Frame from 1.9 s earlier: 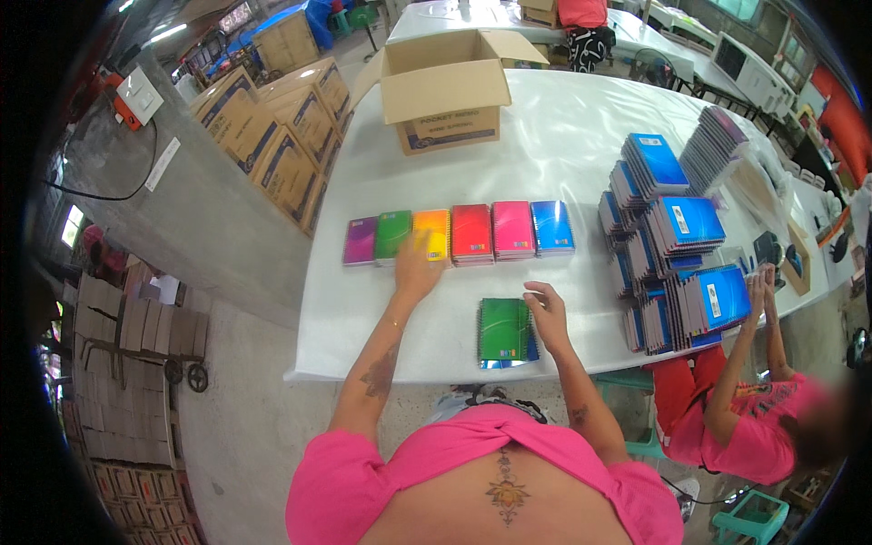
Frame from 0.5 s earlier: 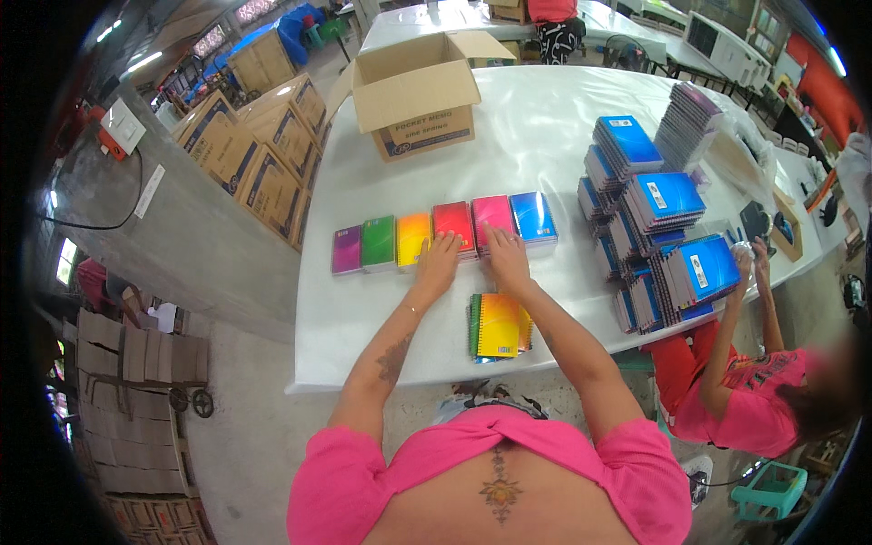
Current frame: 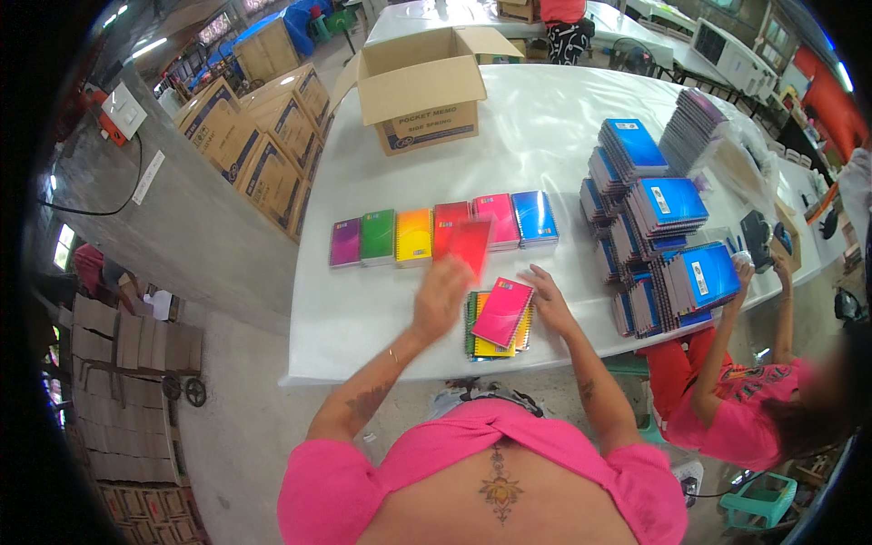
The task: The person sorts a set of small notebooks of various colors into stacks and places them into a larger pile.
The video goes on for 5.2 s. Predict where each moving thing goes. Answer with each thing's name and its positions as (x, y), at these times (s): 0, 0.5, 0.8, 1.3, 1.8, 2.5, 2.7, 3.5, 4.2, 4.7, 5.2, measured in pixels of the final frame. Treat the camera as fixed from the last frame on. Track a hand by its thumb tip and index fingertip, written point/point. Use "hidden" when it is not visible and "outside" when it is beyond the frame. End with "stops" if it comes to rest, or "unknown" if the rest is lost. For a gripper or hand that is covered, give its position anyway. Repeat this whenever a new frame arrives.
stack of mixed-color notebooks: (496, 334) (493, 332) (491, 331) (491, 331) (491, 331) (491, 331) (491, 331) (488, 337) (496, 332) (479, 342) (482, 346)
pink spiral notebook: (503, 312) (503, 289) (507, 290) (507, 290) (507, 290) (507, 290) hidden hidden hidden hidden hidden
red spiral notebook: (467, 249) (495, 322) (490, 324) (475, 318) (475, 318) (475, 318) (475, 318) hidden hidden hidden hidden
pink spiral notebook: (496, 218) (496, 218) (496, 218) (496, 218) (489, 216) (514, 299) (486, 314) hidden hidden hidden hidden
purple spiral notebook: (345, 241) (345, 241) (345, 241) (345, 241) (347, 245) (351, 240) (328, 238) (491, 326) hidden hidden hidden
left hand: (466, 285)/(467, 269) (479, 317)/(458, 293) (445, 264)/(448, 246) (438, 253)/(432, 231) (344, 257)/(335, 260) (351, 246)/(335, 238) (327, 246)/(323, 248) (493, 315)/(499, 306) (495, 323)/(518, 296) (485, 341)/(513, 314) (470, 339)/(504, 309)
right hand: (532, 297)/(522, 273) (507, 311)/(522, 284) (512, 295)/(529, 271) (533, 306)/(545, 288) (506, 242)/(498, 230) (534, 340)/(533, 327) (487, 353)/(485, 340) (490, 309)/(489, 312) (466, 338)/(521, 315) (455, 346)/(520, 330) (454, 346)/(515, 327)

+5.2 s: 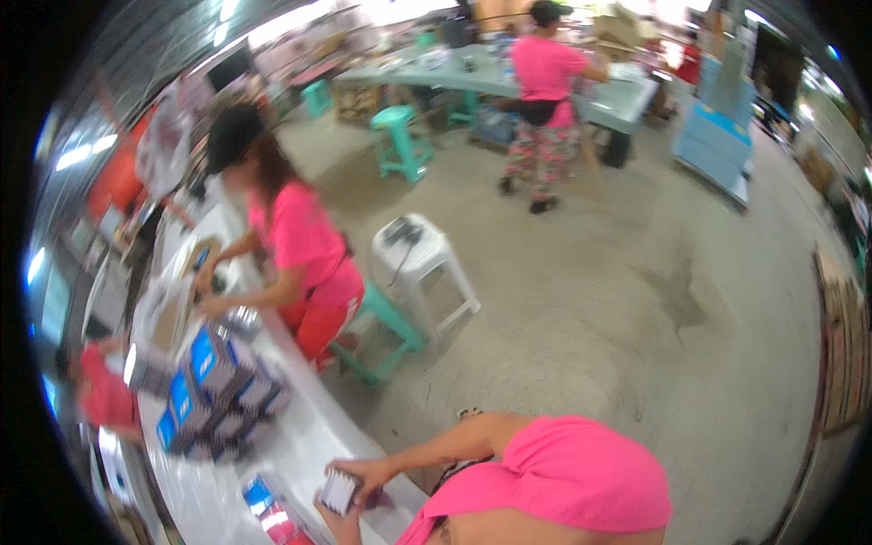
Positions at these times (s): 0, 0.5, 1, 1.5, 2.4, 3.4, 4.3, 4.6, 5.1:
stack of mixed-color notebooks: (341, 490) (344, 482) (345, 480) (345, 481) (335, 480) (262, 448) (159, 398) (155, 425) (155, 425)
blue spiral notebooks: (259, 495) (259, 495) (259, 495) (259, 495) (259, 495) (259, 495) (259, 495) (259, 495) (230, 486)
left hand: (356, 499)/(322, 486) (367, 490)/(334, 485) (328, 469)/(324, 463) (321, 462)/(311, 458) (356, 485)/(318, 485) (273, 464)/(245, 451) (179, 432)/(153, 414) (280, 492)/(265, 498) (310, 516)/(294, 532)
right hand: (359, 508)/(321, 473) (370, 497)/(329, 462) (368, 495)/(327, 450) (376, 498)/(350, 477) (353, 495)/(318, 466) (246, 394)/(264, 444) (148, 381)/(155, 375) (221, 474)/(222, 477) (258, 480)/(247, 477)

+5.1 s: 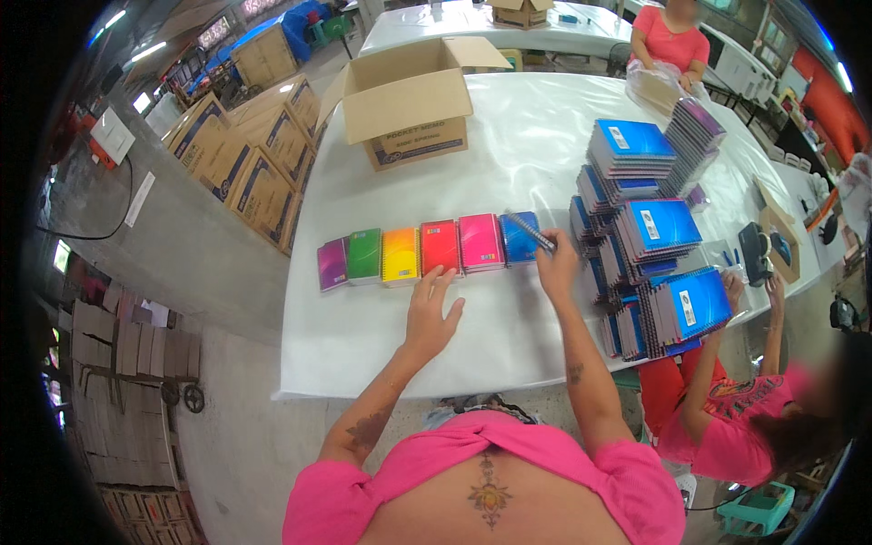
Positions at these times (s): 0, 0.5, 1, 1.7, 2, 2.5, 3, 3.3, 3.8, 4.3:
blue spiral notebooks: (529, 232) (415, 346) (415, 346) (415, 346) (415, 346) hidden hidden hidden hidden hidden
red spiral notebook: (439, 247) (439, 247) (440, 256) (474, 332) (474, 332) hidden hidden hidden hidden hidden
green spiral notebook: (364, 253) (364, 253) (363, 251) (438, 348) stops
pink spiral notebook: (480, 240) (480, 240) (480, 240) (481, 235) (471, 297) (468, 331) (468, 331) (468, 331) hidden hidden
yellow spiral notebook: (399, 253) (399, 253) (399, 253) (402, 247) (400, 243) (455, 338) (443, 363) stops
purple spiral notebook: (332, 263) (332, 263) (332, 263) (332, 263) (332, 263) (332, 263) (336, 259) (377, 262) (460, 339) (478, 326)
red spiral notebook: hidden hidden hidden (443, 245) (443, 245) (443, 245) (442, 243) (462, 236) (462, 299) (429, 323)
left hand: (461, 302)/(451, 271) (451, 322)/(429, 293) (361, 271)/(365, 248) (406, 279)/(410, 260) (386, 265)/(389, 251) (444, 326)/(444, 310) (331, 273)/(319, 272) (358, 265)/(367, 253) (459, 323)/(459, 296) (429, 320)/(434, 306)
right hand: (536, 246)/(545, 233) (460, 282)/(462, 255) (457, 272)/(448, 256) (483, 264)/(478, 250) (510, 288)/(506, 280) (501, 293)/(486, 273) (449, 269)/(438, 252) (490, 242)/(489, 233) (486, 296)/(497, 283) (491, 302)/(501, 282)

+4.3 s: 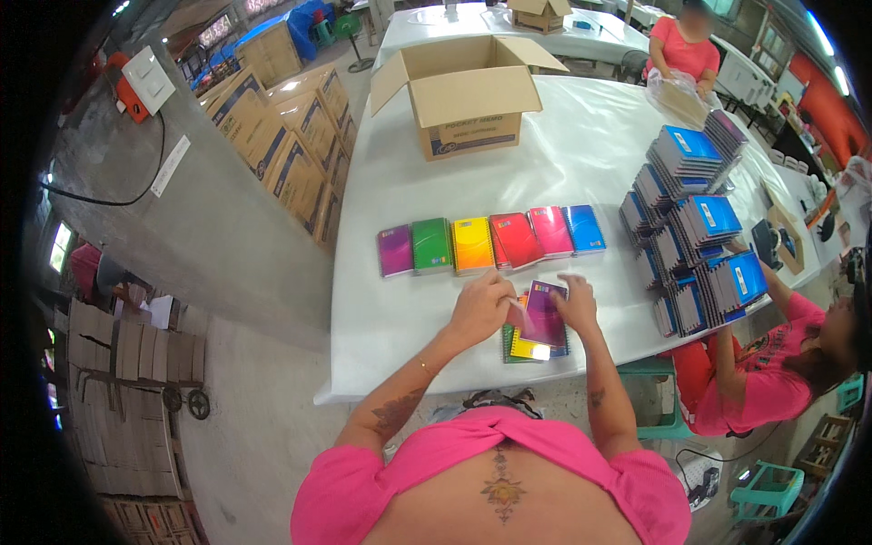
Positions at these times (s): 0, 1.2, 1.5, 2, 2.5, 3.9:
red spiral notebook: (516, 308) (532, 325) (532, 325) hidden hidden hidden
green spiral notebook: (431, 244) (526, 286) (583, 311) (554, 319) (544, 315) hidden
purple spiral notebook: (395, 251) (389, 250) (371, 249) (543, 323) (518, 313) hidden
stack of mixed-color notebooks: hidden hidden hidden (537, 334) (530, 314) (544, 323)
left hand: (510, 307)/(513, 293) (392, 248)/(375, 244) (370, 260)/(365, 259) (538, 298)/(544, 263) (522, 326)/(515, 294) (554, 293)/(548, 281)
right hand: (556, 289)/(564, 270) (541, 282)/(550, 267) (598, 289)/(595, 282) (561, 301)/(568, 297) (530, 328)/(560, 288) (534, 353)/(577, 306)

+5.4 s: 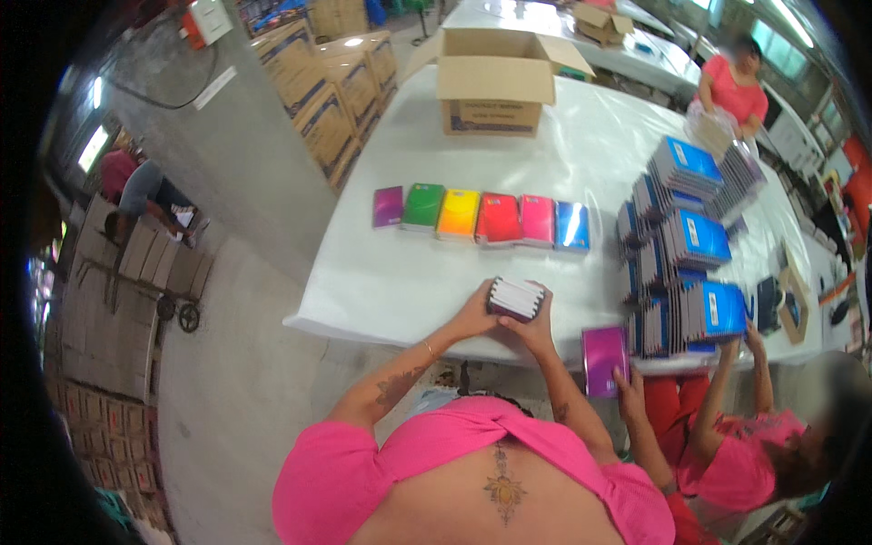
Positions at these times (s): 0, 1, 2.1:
stack of mixed-color notebooks: (515, 298) (550, 313) (720, 223)
left hand: (510, 322)/(503, 282) (527, 311)/(561, 277) (496, 268)/(509, 246)
right hand: (502, 317)/(532, 284) (600, 321)/(544, 310) (754, 231)/(742, 254)

